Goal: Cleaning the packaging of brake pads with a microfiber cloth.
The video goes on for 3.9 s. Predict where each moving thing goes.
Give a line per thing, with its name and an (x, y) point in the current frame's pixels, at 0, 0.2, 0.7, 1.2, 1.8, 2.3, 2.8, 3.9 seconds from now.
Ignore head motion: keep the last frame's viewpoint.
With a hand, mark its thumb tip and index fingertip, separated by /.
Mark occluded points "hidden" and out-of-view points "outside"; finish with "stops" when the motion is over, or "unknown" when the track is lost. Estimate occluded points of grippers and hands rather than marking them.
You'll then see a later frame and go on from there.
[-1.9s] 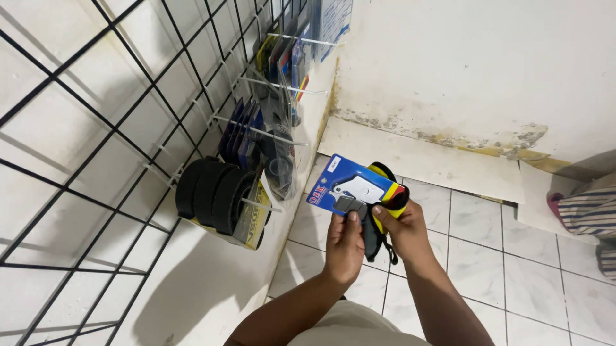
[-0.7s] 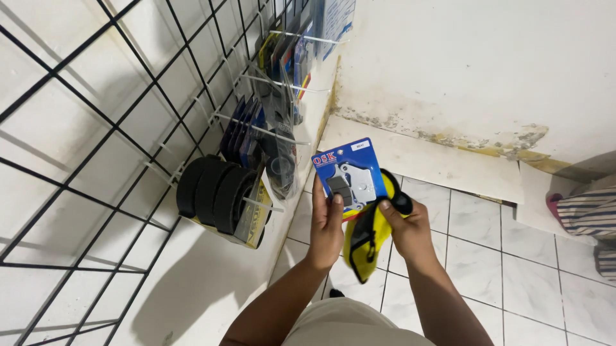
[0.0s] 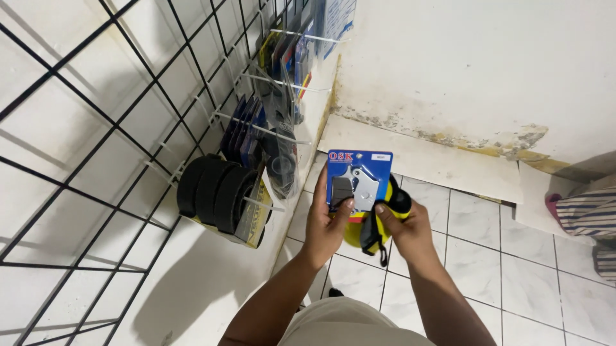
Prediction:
blue brake pad package: (357, 185) (367, 192) (369, 198) (374, 204) (373, 209) (371, 182) (372, 190) (363, 186)
yellow and gray microfiber cloth: (376, 223) (379, 232) (379, 233) (387, 230) (392, 225) (383, 207) (375, 225) (376, 216)
left hand: (352, 201)/(327, 163) (361, 211)/(340, 171) (359, 217)/(339, 176) (362, 225)/(350, 182) (360, 225)/(354, 184) (355, 210)/(327, 176) (353, 204)/(332, 164) (348, 199)/(320, 166)
right hand: (375, 209)/(379, 209) (391, 201)/(392, 200) (393, 207)/(393, 206) (391, 202)/(395, 201) (394, 208)/(397, 203) (392, 189)/(394, 193) (387, 208)/(396, 202) (368, 207)/(380, 191)

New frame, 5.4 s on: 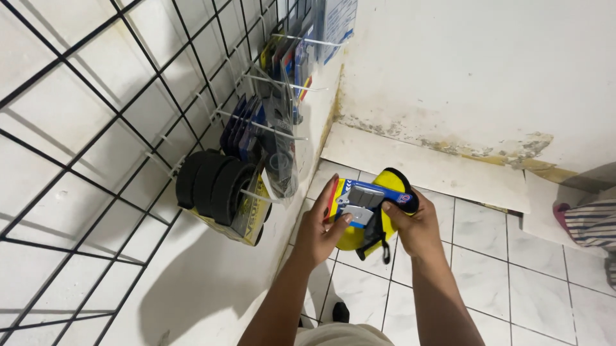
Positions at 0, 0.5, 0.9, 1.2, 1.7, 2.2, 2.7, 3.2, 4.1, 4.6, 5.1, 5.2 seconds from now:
blue brake pad package: (368, 203) (367, 197) (357, 189) (361, 182) (370, 181) (371, 184) (366, 182) (367, 186) (366, 181) (366, 184) stops
yellow and gray microfiber cloth: (378, 222) (380, 210) (376, 200) (379, 191) (383, 170) (385, 185) (383, 198) (379, 197) (377, 197) (378, 197) (374, 206) (375, 208)
left hand: (353, 216)/(335, 175) (351, 210)/(333, 173) (345, 200)/(326, 166) (349, 203)/(339, 171) (354, 200)/(348, 175) (356, 201)/(346, 173) (354, 202)/(353, 188) (356, 205)/(356, 188) (355, 203)/(357, 189) (353, 203)/(353, 184) (347, 205)/(348, 191) (343, 205)/(343, 194)
right hand: (381, 205)/(388, 200) (379, 192)/(387, 186) (372, 190)/(384, 167) (375, 198)/(389, 160) (381, 194)/(386, 176) (374, 195)/(387, 181) (376, 193)/(386, 182) (374, 199)/(382, 180) (373, 192)/(381, 176) (376, 193)/(382, 175) (374, 194)/(381, 186) (383, 192)/(385, 197)

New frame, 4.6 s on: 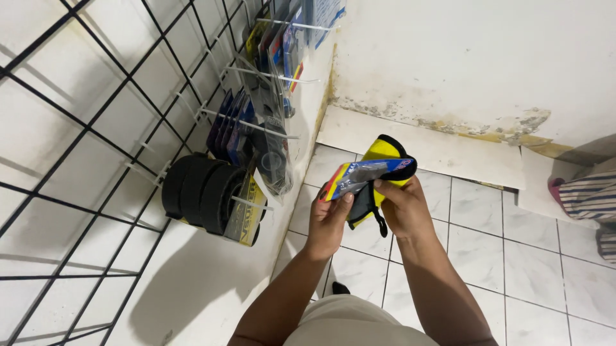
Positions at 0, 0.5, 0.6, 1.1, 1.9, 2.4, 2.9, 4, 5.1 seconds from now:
blue brake pad package: (364, 176) (360, 177) (359, 178) (351, 175) (350, 163) (353, 159) (345, 162) (343, 181) (334, 183)
yellow and gray microfiber cloth: (377, 188) (373, 198) (374, 200) (368, 207) (366, 201) (369, 187) (366, 182) (367, 202) (361, 216)
left hand: (351, 196)/(351, 176) (345, 198)/(345, 183) (341, 198)/(340, 185) (333, 191)/(332, 178) (345, 172)/(342, 161) (344, 172)/(347, 155) (330, 178)/(335, 159) (331, 202)/(334, 187) (320, 199)/(325, 181)
right hand: (374, 185)/(381, 165) (373, 186)/(380, 177) (382, 183)/(385, 189) (372, 184)/(377, 194) (383, 172)/(382, 184) (372, 167)/(376, 159) (362, 178)/(362, 163) (359, 197)/(370, 165) (370, 192)/(368, 200)

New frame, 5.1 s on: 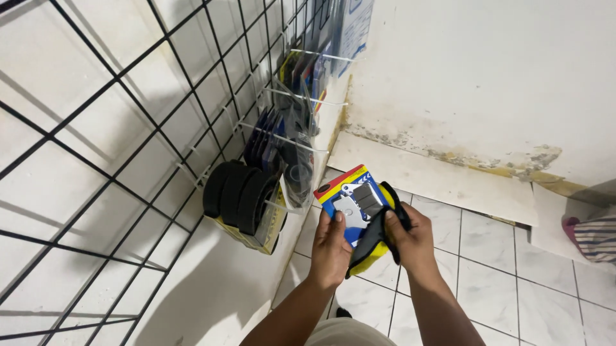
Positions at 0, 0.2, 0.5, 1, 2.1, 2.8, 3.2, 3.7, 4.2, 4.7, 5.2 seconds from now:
blue brake pad package: (353, 203) (352, 196) (356, 189) (361, 192) (367, 198) (366, 195) (366, 198) (366, 199) (365, 184) (372, 173) (369, 173)
yellow and gray microfiber cloth: (378, 236) (375, 234) (379, 219) (390, 220) (397, 229) (392, 229) (392, 232) (391, 227) (383, 219) (381, 212) (377, 217)
left hand: (340, 217)/(345, 200) (335, 208)/(341, 192) (340, 207)/(347, 190) (347, 208)/(353, 188) (351, 213)/(359, 193) (353, 213)/(358, 203) (353, 213)/(359, 195) (352, 217)/(358, 200) (351, 197)/(358, 181) (350, 178)/(352, 162) (356, 183)/(353, 165)
right hand: (387, 213)/(385, 221) (384, 212)/(387, 190) (361, 228)/(379, 198) (381, 218)/(388, 203) (396, 219)/(399, 213) (393, 209)/(393, 201) (393, 210)/(395, 199) (388, 214)/(387, 198) (392, 199)/(392, 193) (394, 194)/(391, 184) (377, 188)/(380, 181)

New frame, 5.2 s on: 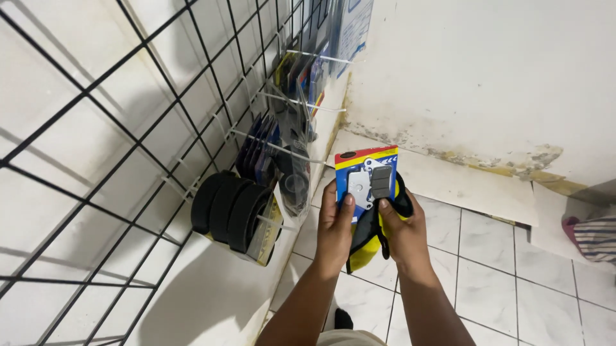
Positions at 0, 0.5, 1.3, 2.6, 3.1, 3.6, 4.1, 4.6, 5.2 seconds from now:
blue brake pad package: (367, 183) (361, 189) (376, 207) (378, 201) (364, 191) (367, 192) (365, 196) (371, 183) (364, 183)
yellow and gray microfiber cloth: (375, 229) (370, 231) (394, 240) (394, 220) (378, 217) (382, 217) (380, 218) (387, 209) (387, 210)
left hand: (353, 195)/(350, 174) (344, 199)/(342, 179) (355, 213)/(359, 201) (356, 203)/(359, 180) (360, 209)/(344, 186) (361, 210)/(346, 186) (361, 214)/(346, 187) (365, 206)/(353, 186) (361, 201)/(350, 190)
right hand: (375, 198)/(379, 190) (357, 212)/(370, 206) (406, 197)/(412, 209) (406, 188)/(407, 197) (387, 194)/(391, 196) (389, 198)/(392, 199) (390, 197)/(391, 198) (389, 194)/(396, 192) (375, 206)/(386, 200)

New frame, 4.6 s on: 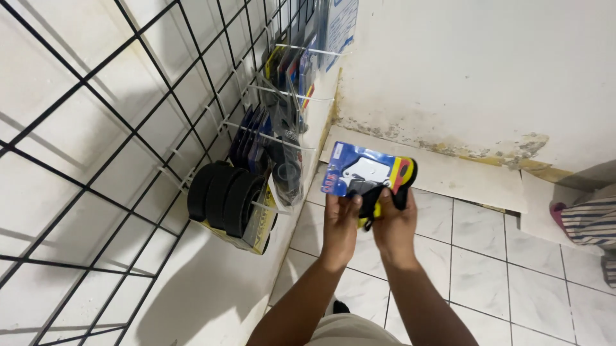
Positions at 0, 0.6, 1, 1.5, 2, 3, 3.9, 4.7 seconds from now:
blue brake pad package: (365, 174) (358, 175) (356, 178) (362, 184) (363, 189) (361, 203) (355, 187) (365, 186)
yellow and gray microfiber cloth: (381, 199) (381, 200) (382, 204) (386, 207) (390, 213) (383, 238) (375, 225) (370, 235)
left hand: (360, 197)/(348, 178) (355, 192)/(345, 182) (357, 196)/(344, 181) (360, 208)/(347, 190) (361, 211)/(350, 193) (361, 230)/(355, 212) (353, 214)/(353, 199) (353, 209)/(353, 190)
right hand: (383, 184)/(389, 183) (369, 197)/(380, 191) (386, 193)/(391, 192) (393, 185)/(395, 188) (398, 192)/(399, 197) (383, 217)/(387, 208) (366, 212)/(378, 204) (383, 206)/(385, 209)

